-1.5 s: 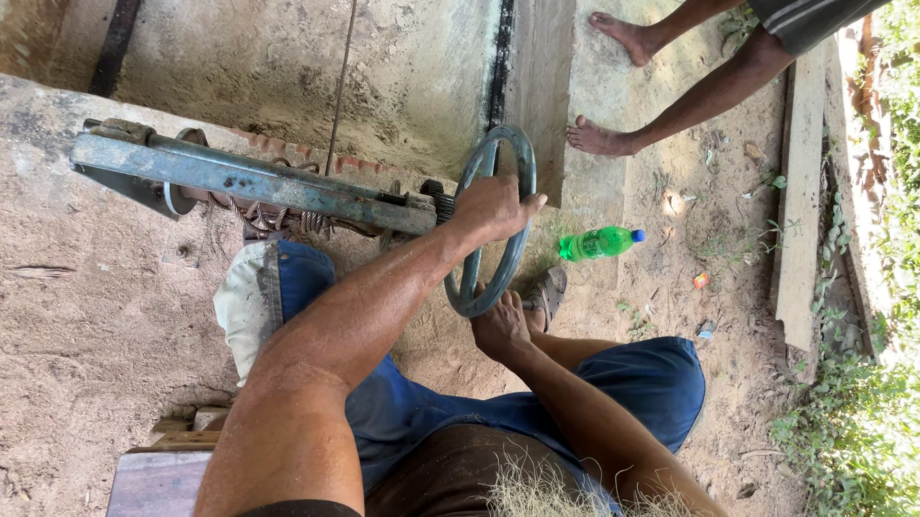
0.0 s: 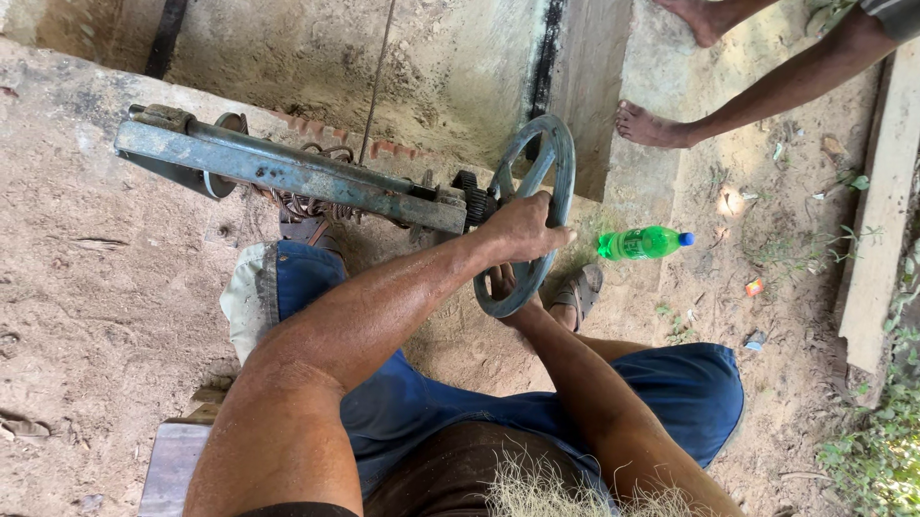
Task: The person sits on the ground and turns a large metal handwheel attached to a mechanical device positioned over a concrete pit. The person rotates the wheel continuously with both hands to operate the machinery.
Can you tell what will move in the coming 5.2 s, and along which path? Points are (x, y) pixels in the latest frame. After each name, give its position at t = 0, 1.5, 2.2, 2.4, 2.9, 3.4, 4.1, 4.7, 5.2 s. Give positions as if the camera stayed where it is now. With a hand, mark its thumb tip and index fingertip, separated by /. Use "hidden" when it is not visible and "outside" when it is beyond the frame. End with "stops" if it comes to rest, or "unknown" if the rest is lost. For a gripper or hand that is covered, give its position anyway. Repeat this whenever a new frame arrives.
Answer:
right hand: (488, 295)/(492, 256) (484, 292)/(489, 259) (484, 287)/(487, 262) (485, 288)/(488, 265) (483, 288)/(485, 267) (484, 286)/(488, 266) (481, 284)/(486, 266) (480, 284)/(484, 266) (476, 276)/(480, 260)

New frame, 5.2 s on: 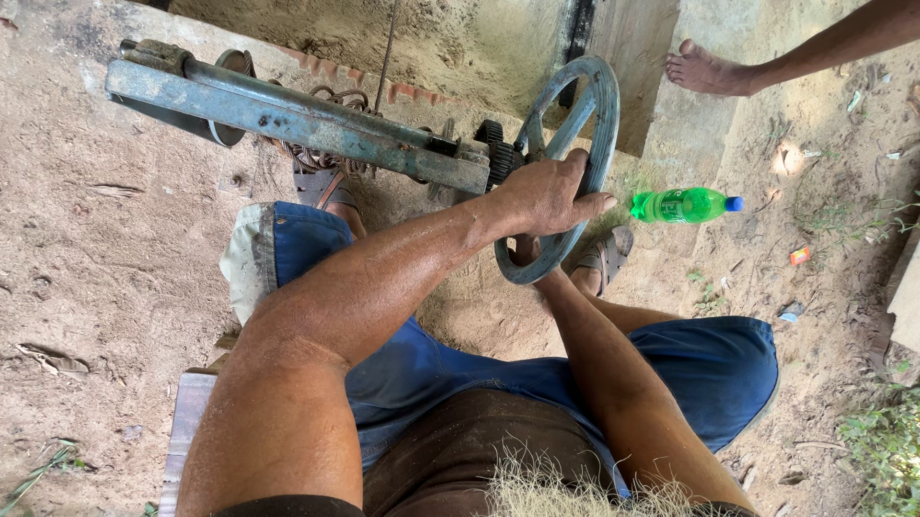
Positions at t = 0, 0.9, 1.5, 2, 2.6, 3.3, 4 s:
blue-grey metal handwheel: (556, 169) (552, 169) (551, 172) (550, 179) (543, 173) (542, 176) (537, 178)
left hand: (606, 203)/(575, 174) (603, 205)/(570, 181) (602, 206)/(568, 186) (599, 203)/(565, 188) (582, 194)/(553, 197) (556, 203)/(520, 201) outside
right hand: (502, 233)/(507, 216) (505, 228)/(508, 214) (509, 223)/(509, 211) (530, 209)/(517, 198) (609, 162)/(605, 146) (556, 161)/(543, 177) (531, 165)/(523, 176)

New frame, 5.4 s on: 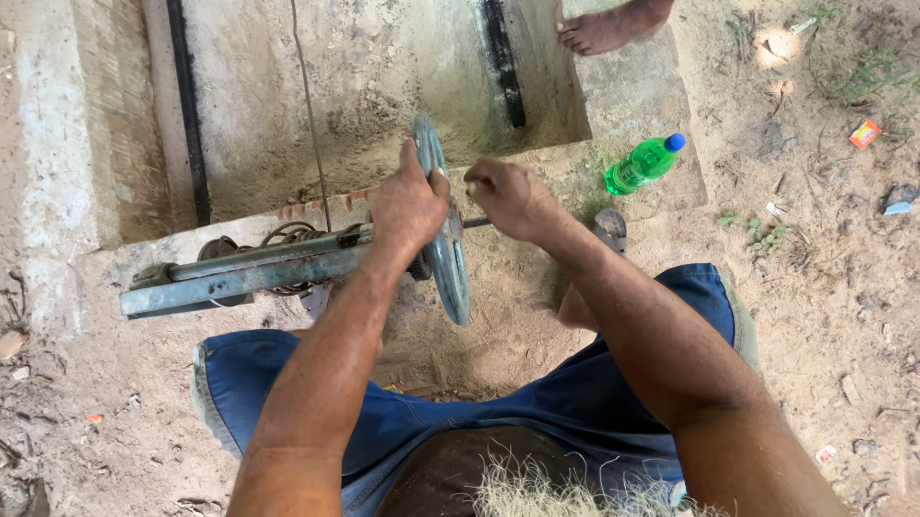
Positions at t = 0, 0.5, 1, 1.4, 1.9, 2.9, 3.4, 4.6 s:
blue-grey metal handwheel: (441, 221) (447, 220) (446, 221) (443, 212) (478, 201) (464, 201) (455, 212) (447, 204)
left hand: (437, 175)/(401, 146) (454, 216)/(417, 181) (460, 236)/(422, 202) (462, 235)/(418, 200) (422, 121)/(417, 131) (463, 125)/(445, 140) (459, 168)/(443, 171) (472, 253)/(438, 230)
right hand: (479, 183)/(472, 185) (440, 177)/(452, 169) (418, 176)/(428, 181) (421, 178)/(431, 177) (453, 154)/(462, 152) (478, 178)/(477, 179) (450, 154)/(455, 146) (431, 191)/(439, 186)

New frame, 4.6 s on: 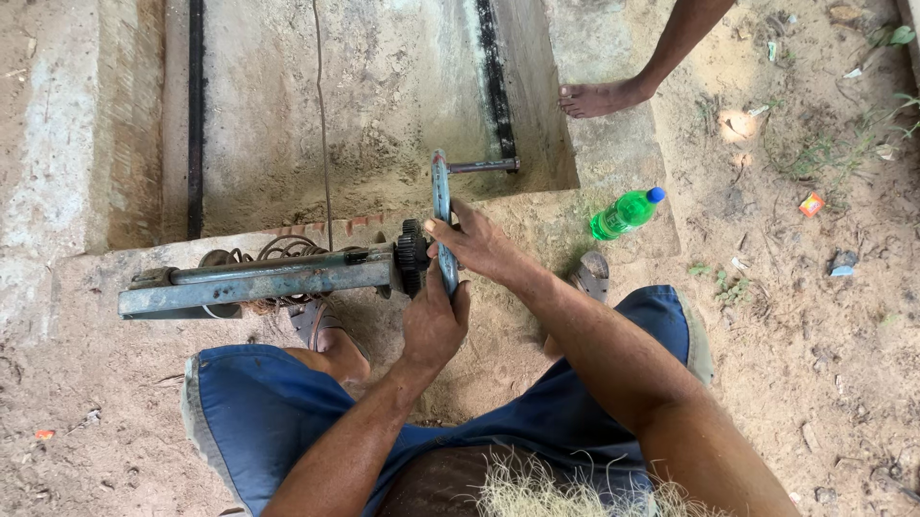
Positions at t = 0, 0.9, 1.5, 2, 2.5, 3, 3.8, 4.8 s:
blue-grey metal handwheel: (446, 237) (445, 248) (441, 249) (440, 247) (441, 248) (441, 242) (441, 257) (433, 242)
left hand: (466, 284)/(435, 261) (448, 165)/(432, 184) (441, 191)/(423, 198) (446, 230)/(426, 223) (455, 268)/(422, 246) (461, 292)/(434, 267) (433, 160)/(423, 190) (436, 205)/(418, 207)
right hand: (433, 223)/(439, 220) (426, 238)/(440, 233) (466, 248)/(453, 240) (450, 205)/(454, 212) (435, 207)/(451, 209) (440, 223)/(473, 243) (434, 248)/(464, 255) (438, 302)/(464, 295)

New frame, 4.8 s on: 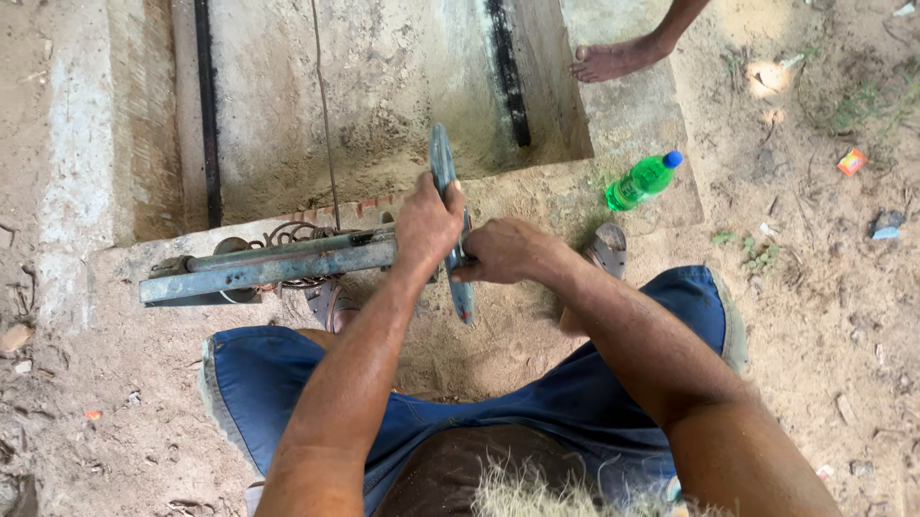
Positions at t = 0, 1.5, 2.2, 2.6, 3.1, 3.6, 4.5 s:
blue-grey metal handwheel: (450, 224) (459, 215) (471, 233) (481, 212) (469, 207) (451, 197) (457, 196)
left hand: (452, 187)/(435, 189) (462, 259)/(445, 243) (474, 132)/(452, 136) (484, 128)/(461, 136) (486, 181)/(472, 166) (472, 239)/(430, 203) (461, 96)/(435, 113)
right hand: (455, 284)/(483, 277) (455, 184)/(467, 197) (470, 228)/(471, 208) (510, 166)/(504, 167) (490, 127)/(496, 138) (446, 174)/(449, 182) (442, 205)/(456, 208)

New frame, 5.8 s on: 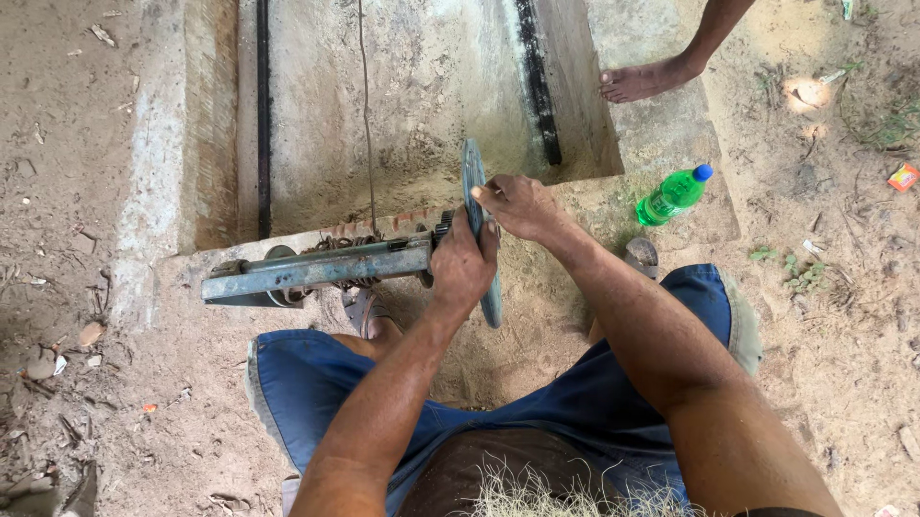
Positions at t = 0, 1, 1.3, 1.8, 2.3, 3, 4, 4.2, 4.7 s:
left hand: (487, 227)/(463, 209) (500, 297)/(476, 270) (447, 234)/(458, 242) (471, 147)/(454, 163) (469, 165)/(454, 173) (488, 236)/(463, 217) (506, 310)/(490, 291) (494, 322)/(492, 306) (453, 164)/(441, 174)
right hand: (477, 190)/(493, 199) (474, 208)/(480, 212) (471, 213)/(478, 219) (466, 250)/(483, 245) (480, 244)/(492, 238) (485, 197)/(490, 177) (467, 232)/(497, 222) (464, 247)/(497, 229) (478, 277)/(494, 239)

